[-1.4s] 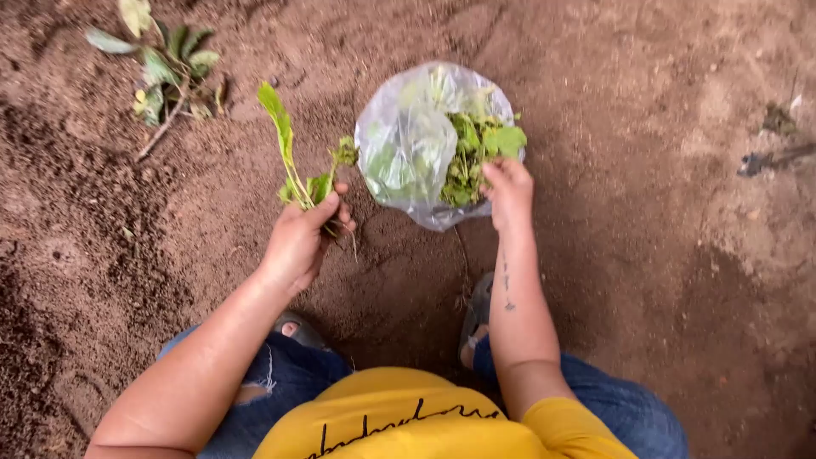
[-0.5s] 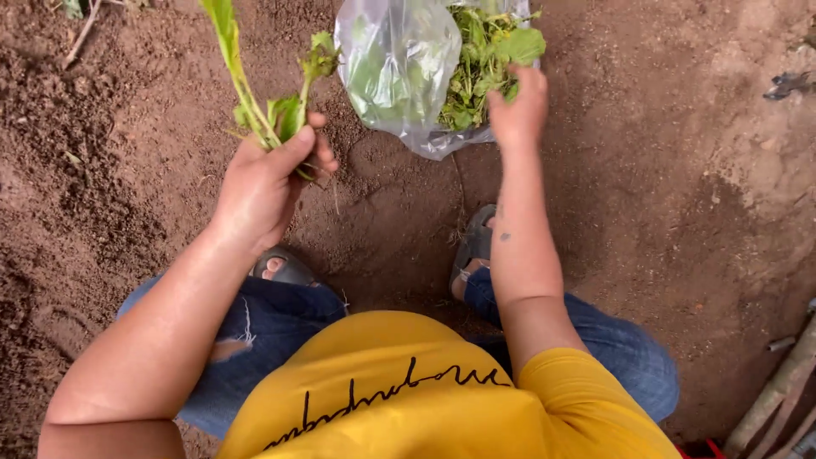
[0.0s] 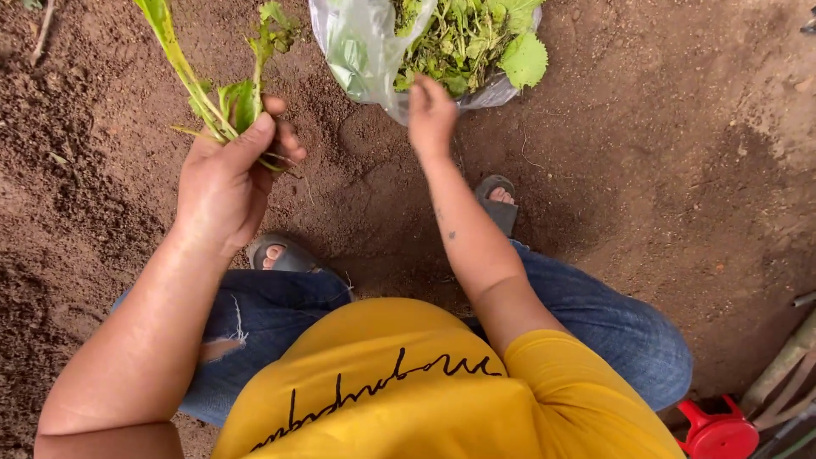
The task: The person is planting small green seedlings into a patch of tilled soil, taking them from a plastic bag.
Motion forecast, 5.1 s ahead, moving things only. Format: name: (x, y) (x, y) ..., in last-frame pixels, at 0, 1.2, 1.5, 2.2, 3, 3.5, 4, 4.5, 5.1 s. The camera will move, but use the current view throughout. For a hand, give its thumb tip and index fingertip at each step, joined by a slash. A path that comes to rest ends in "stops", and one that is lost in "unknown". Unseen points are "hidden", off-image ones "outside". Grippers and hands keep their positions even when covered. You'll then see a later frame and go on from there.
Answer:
bunch of green seedlings: (229, 117) (232, 119) (232, 120) (248, 113) (277, 121) (228, 114) (222, 124) (216, 123) (210, 122)
clear plastic bag of seedlings: (427, 41) (427, 41) (427, 41) (427, 41) (427, 41) (427, 41) (432, 52) (447, 22) (434, 21)
seedling with ragged leaves: hidden hidden hidden (417, 46) (330, 86) (268, 72) (257, 83) (252, 82) (247, 85)
left hand: (268, 121)/(280, 109) (273, 120)/(285, 107) (270, 122)/(284, 108) (287, 116)/(300, 107) (320, 126)/(339, 121) (263, 115)/(266, 111) (253, 128)/(255, 121) (250, 126)/(259, 122) (247, 133)/(251, 126)
right hand: (413, 88)/(413, 75) (440, 95)/(442, 91) (430, 109)/(437, 110) (421, 70)/(424, 67) (317, 159)/(325, 160) (329, 115)/(324, 68) (358, 83)/(365, 70) (348, 69)/(358, 23) (384, 78)/(383, 92)

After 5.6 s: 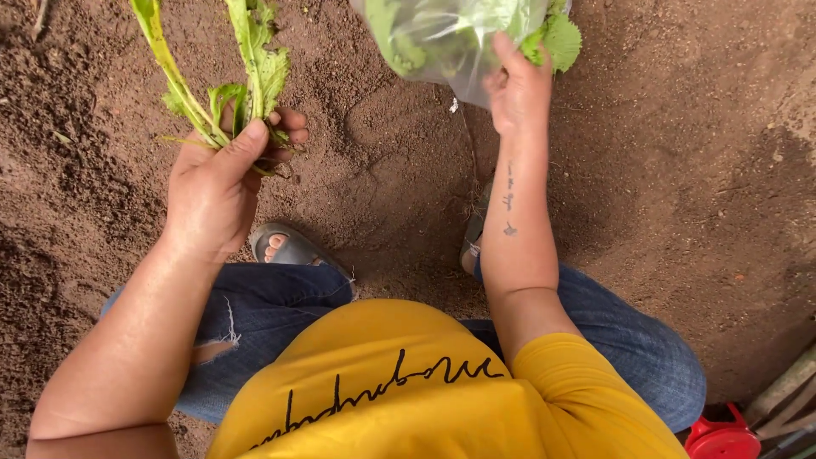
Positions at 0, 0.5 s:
right hand: (496, 37)/(538, 32) (565, 35)/(577, 16)

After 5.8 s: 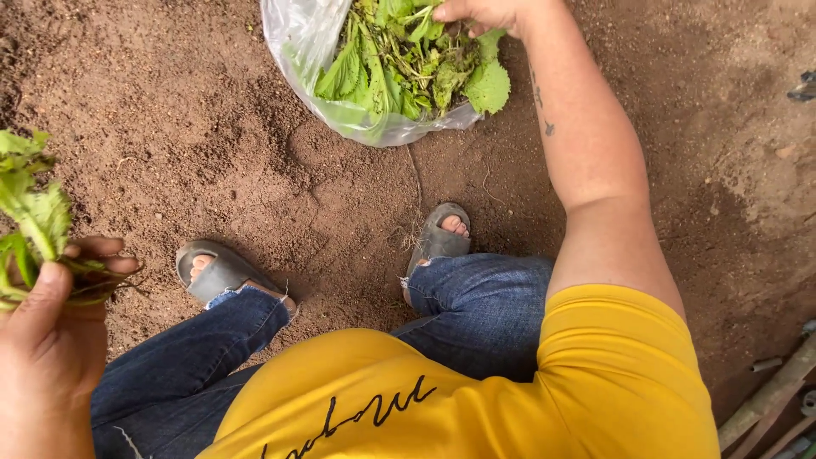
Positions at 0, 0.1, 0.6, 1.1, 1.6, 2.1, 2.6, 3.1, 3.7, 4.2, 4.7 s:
bunch of green seedlings: (25, 250) (43, 256) (129, 191) (131, 175) (104, 182) (113, 182) (122, 173) (115, 166) (25, 190) outside outside
tiny green seedling: hidden hidden hidden hidden hidden hidden hidden hidden (171, 91) (387, 352) hidden
small two-leaf seedling: (418, 18) (403, 26) (212, 117) (160, 133) (178, 131) (194, 146) (200, 147) (197, 154) (56, 137) outside outside
seedling with ragged leaves: (46, 217) (70, 216) hidden hidden hidden hidden hidden hidden hidden hidden hidden
left hand: (59, 266)/(76, 252) (82, 266)/(102, 247) (172, 193)/(176, 170) (165, 174)/(182, 159) (140, 181)/(166, 161) (150, 186)/(167, 159) (153, 194)/(178, 191) (140, 179)/(164, 184) (41, 193)/(78, 189) outside outside
right hand: (434, 16)/(435, 14) (416, 27)/(412, 10) (230, 120)/(229, 123) (182, 136)/(182, 143) (194, 149)/(187, 142) (185, 158)/(180, 136) (188, 163)/(189, 147) (185, 160)/(191, 147) (189, 106)/(185, 105) (409, 375)/(413, 357) unknown

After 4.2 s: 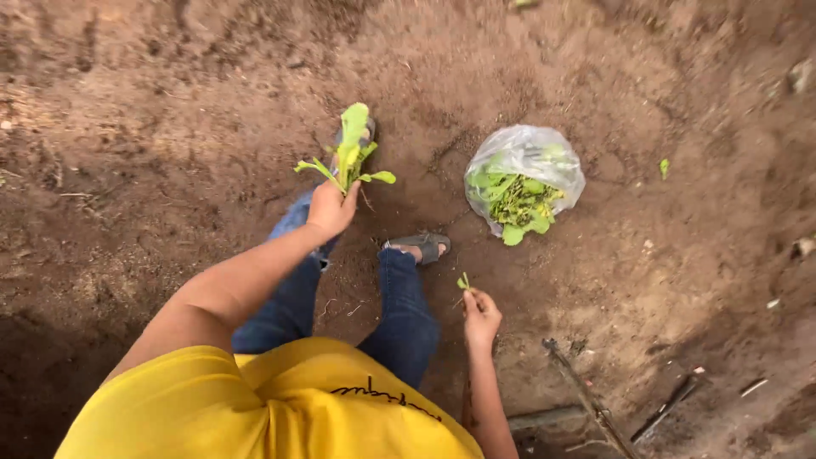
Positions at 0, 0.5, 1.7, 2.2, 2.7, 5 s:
bunch of green seedlings: (345, 168) outside outside outside outside hidden
tiny green seedling: (464, 283) (487, 350) (251, 238) outside hidden outside
small two-leaf seedling: (376, 177) (1, 114) outside outside outside hidden
left hand: (352, 186)/(349, 189) (0, 152)/(27, 156) outside outside outside unknown
right hand: (466, 293)/(468, 291) (489, 365)/(488, 362) (257, 247)/(270, 250) (81, 17)/(92, 13) unknown

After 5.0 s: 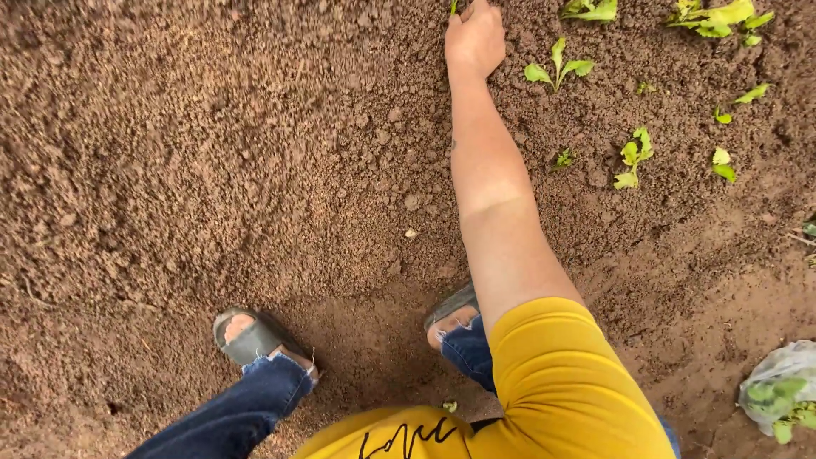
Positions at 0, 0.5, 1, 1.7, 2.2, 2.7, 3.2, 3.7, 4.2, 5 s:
bunch of green seedlings: hidden hidden outside (135, 408) (184, 359) (42, 412) outside outside outside (114, 366)
small two-leaf seedling: hidden hidden hidden (243, 438) (318, 353) (501, 188) (464, 114) (446, 100) (457, 113) (456, 135)
right hand: (456, 18)/(462, 24) (465, 28)/outside (440, 127)/(462, 95) (256, 411)/(246, 379) (302, 338)/(307, 315) (480, 179)/(478, 172) (466, 116)/(467, 106) (466, 117)/(470, 94) (459, 118)/(470, 129) (354, 258)/(350, 236)

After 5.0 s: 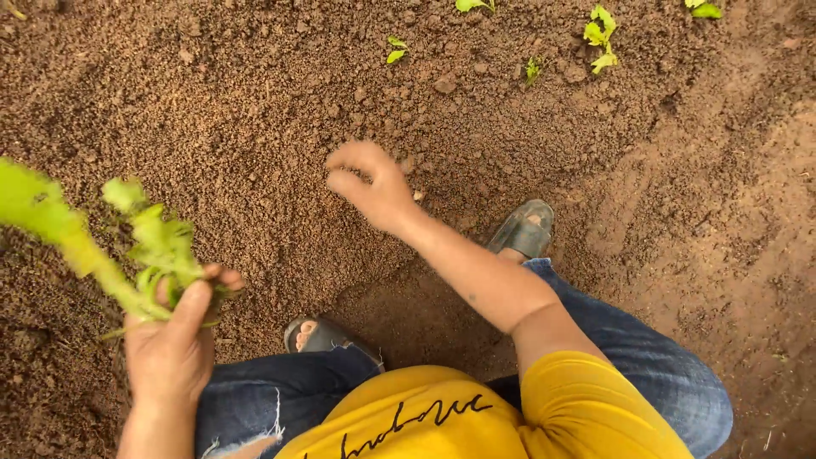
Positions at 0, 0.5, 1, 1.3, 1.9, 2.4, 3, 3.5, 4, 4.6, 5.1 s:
bunch of green seedlings: (156, 280) (247, 244) (221, 253) (193, 260) (166, 261) (167, 250) (178, 244) (179, 246) (178, 242) (229, 238) (281, 233)
seedling with ragged leaves: hidden (244, 242) (293, 235) (424, 151) (425, 120) (431, 122) (437, 117) stops
left hand: (202, 289)/(188, 261) (288, 250)/(309, 244) (263, 254)/(288, 231) (239, 261)/(256, 251) (213, 260)/(227, 252) (211, 252)/(226, 244) (224, 251)/(236, 240) (225, 252)/(237, 241) (223, 247)/(236, 237) (262, 239)/(291, 220) (317, 259)/(318, 209)
right hand: (333, 176)/(325, 162) (294, 259)/(294, 237) (327, 257)/(311, 245) (400, 148)/(399, 139) (436, 123)/(439, 122) (442, 127)/(450, 127) (469, 142)/(506, 135) (416, 148)/(448, 123) (398, 170)/(435, 140) (330, 221)/(319, 205) (296, 245)/(292, 220)

